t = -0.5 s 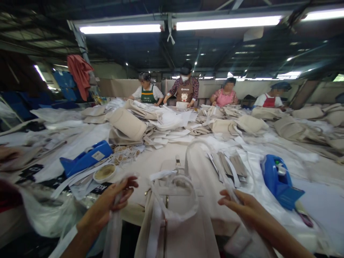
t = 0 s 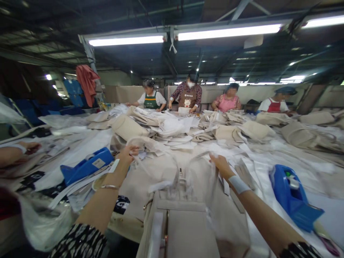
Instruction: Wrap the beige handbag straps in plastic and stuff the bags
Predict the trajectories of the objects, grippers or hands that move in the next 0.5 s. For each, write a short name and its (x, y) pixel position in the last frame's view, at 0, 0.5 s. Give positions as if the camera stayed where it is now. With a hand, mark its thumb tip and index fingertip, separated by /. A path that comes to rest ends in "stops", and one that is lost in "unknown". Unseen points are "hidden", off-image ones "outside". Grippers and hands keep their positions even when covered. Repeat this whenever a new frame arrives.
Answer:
beige handbag with plastic-wrapped straps: (180, 228) (179, 238)
left hand: (132, 135)/(138, 137) (149, 210)/(150, 204)
right hand: (211, 155)/(210, 159) (205, 212)/(199, 197)

